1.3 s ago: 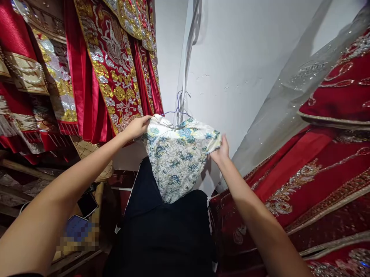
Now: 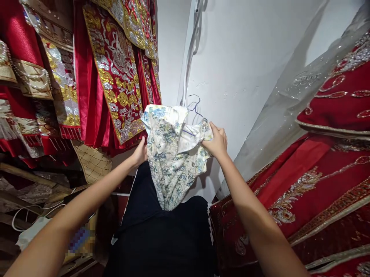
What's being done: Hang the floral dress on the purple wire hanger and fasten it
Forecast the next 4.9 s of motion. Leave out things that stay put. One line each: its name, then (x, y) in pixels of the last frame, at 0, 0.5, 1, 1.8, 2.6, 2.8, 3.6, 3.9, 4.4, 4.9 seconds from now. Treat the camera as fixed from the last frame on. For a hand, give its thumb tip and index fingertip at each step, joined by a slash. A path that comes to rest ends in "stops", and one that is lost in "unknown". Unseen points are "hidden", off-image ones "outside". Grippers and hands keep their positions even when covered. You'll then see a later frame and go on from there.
white and blue floral dress: (172, 154) (175, 160) (173, 159) (177, 159) (177, 161) (176, 160) (175, 186) (175, 184) (168, 172) (177, 170)
left hand: (152, 139)/(161, 144) (166, 171)/(163, 164) (163, 174)/(160, 167) (172, 184)/(173, 184) (180, 132)/(181, 135) (155, 115)/(156, 118) (179, 157)/(181, 157) (170, 160)/(173, 162) (151, 172)/(140, 175) (154, 150)/(149, 152)
right hand: (200, 139)/(209, 122) (193, 155)/(192, 151) (178, 175)/(177, 179) (188, 130)/(185, 131) (183, 141)/(181, 144) (184, 149)/(181, 153) (183, 152)/(172, 161) (173, 166)/(175, 162) (183, 138)/(184, 139) (200, 146)/(204, 148)

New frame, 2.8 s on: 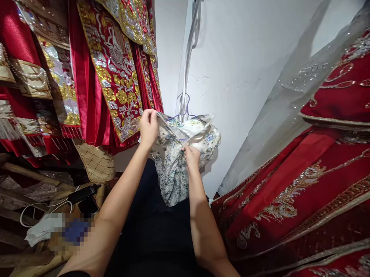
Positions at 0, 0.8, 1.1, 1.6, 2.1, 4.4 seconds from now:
white and blue floral dress: (177, 157) (176, 182) (175, 180) (169, 169) (178, 166) (179, 155)
left hand: (154, 112)/(156, 115) (179, 153)/(181, 154) (170, 157)/(174, 158) (152, 169)/(142, 172) (155, 147)/(149, 149) (163, 116)/(155, 121)
right hand: (185, 145)/(182, 150) (184, 148)/(172, 157) (174, 162)/(175, 158) (184, 134)/(184, 136) (201, 142)/(205, 144) (216, 127)/(206, 133)

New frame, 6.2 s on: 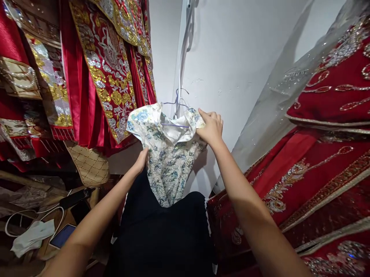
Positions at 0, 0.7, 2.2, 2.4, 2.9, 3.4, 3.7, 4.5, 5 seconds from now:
white and blue floral dress: (169, 152) (165, 155) (167, 155) (169, 155) (175, 162) (174, 160) (172, 159) (178, 167) (177, 179)
left hand: (151, 148)/(155, 147) (167, 173)/(165, 163) (172, 178)/(172, 180) (171, 180)/(170, 182) (174, 124)/(174, 126) (171, 123)/(171, 127) (160, 113)/(161, 116) (161, 150)/(161, 153) (176, 162)/(176, 168)
right hand: (196, 126)/(200, 111) (175, 167)/(173, 172) (176, 141)/(178, 144) (175, 122)/(177, 124) (177, 127)/(178, 131) (174, 130)/(176, 133) (172, 139)/(175, 141) (174, 168)/(174, 164) (176, 162)/(176, 159)

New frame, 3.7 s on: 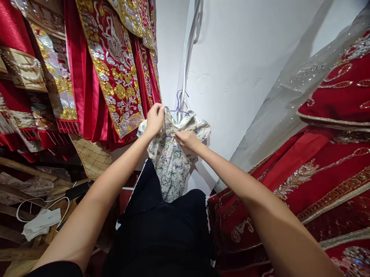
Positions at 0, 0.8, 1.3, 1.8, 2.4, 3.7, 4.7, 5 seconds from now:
white and blue floral dress: (174, 155) (179, 164) (178, 175) (169, 164) (172, 159) (175, 154) (162, 183) (174, 150)
purple wire hanger: (178, 120) (178, 120) (178, 120) (178, 120) (183, 121) (179, 121) (183, 135) (193, 121)
left hand: (163, 108)/(165, 112) (163, 146)/(163, 149) (177, 159)/(177, 165) (148, 160)/(145, 156) (154, 124)/(159, 119) (157, 116)/(156, 119) (197, 128)/(203, 127) (156, 122)/(162, 123)
right hand: (175, 136)/(178, 138) (175, 164)/(176, 160) (178, 159)/(177, 155) (188, 137)/(187, 138) (193, 137)/(194, 131) (214, 122)/(201, 129) (174, 146)/(177, 130) unknown

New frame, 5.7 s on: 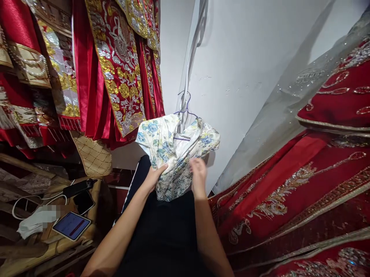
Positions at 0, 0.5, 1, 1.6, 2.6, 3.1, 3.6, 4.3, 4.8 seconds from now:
white and blue floral dress: (175, 155) (175, 155) (178, 151) (177, 150) (170, 153) (174, 155) (173, 151) (175, 175) (186, 170)
left hand: (168, 165)/(164, 157) (163, 164)/(161, 159) (173, 174)/(174, 170) (177, 180)/(178, 181) (140, 109)/(141, 114) (144, 115)/(147, 118) (146, 138)/(145, 138) (189, 146)/(189, 149) (186, 171)/(187, 163)
right hand: (194, 159)/(192, 159) (184, 165)/(183, 170) (173, 172)/(171, 174) (189, 123)/(191, 129) (181, 150)/(182, 155) (188, 158)/(188, 163) (174, 155)/(175, 160) (177, 167)/(182, 154) (194, 153)/(194, 153)

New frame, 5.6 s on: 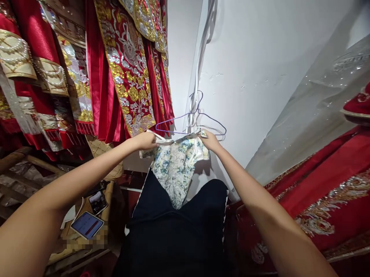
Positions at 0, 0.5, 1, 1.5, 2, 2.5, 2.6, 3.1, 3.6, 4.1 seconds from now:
white and blue floral dress: (176, 163) (184, 164) (181, 160) (189, 163) (188, 160) (190, 156) (192, 157) (195, 154) (186, 165) (175, 169)
purple wire hanger: (192, 124) (203, 128) (198, 129) (202, 126) (196, 123) (194, 124) (196, 124) (201, 119) (188, 126) (176, 141)
left hand: (160, 148)/(153, 144) (161, 140)/(160, 138) (168, 133)/(164, 133) (169, 121)/(176, 119) (168, 117)/(169, 112) (172, 119)/(167, 121) (168, 123)/(163, 125) (190, 106)/(187, 99) (192, 116)/(184, 123) (183, 134)/(190, 133)
right hand: (199, 138)/(199, 137) (212, 142)/(212, 143) (205, 144)/(205, 145) (223, 143)/(242, 125) (228, 133)/(229, 138) (238, 131)/(220, 139) (238, 132)/(224, 139) (248, 131)/(233, 127) (194, 181)/(190, 159) (196, 152)/(195, 130)

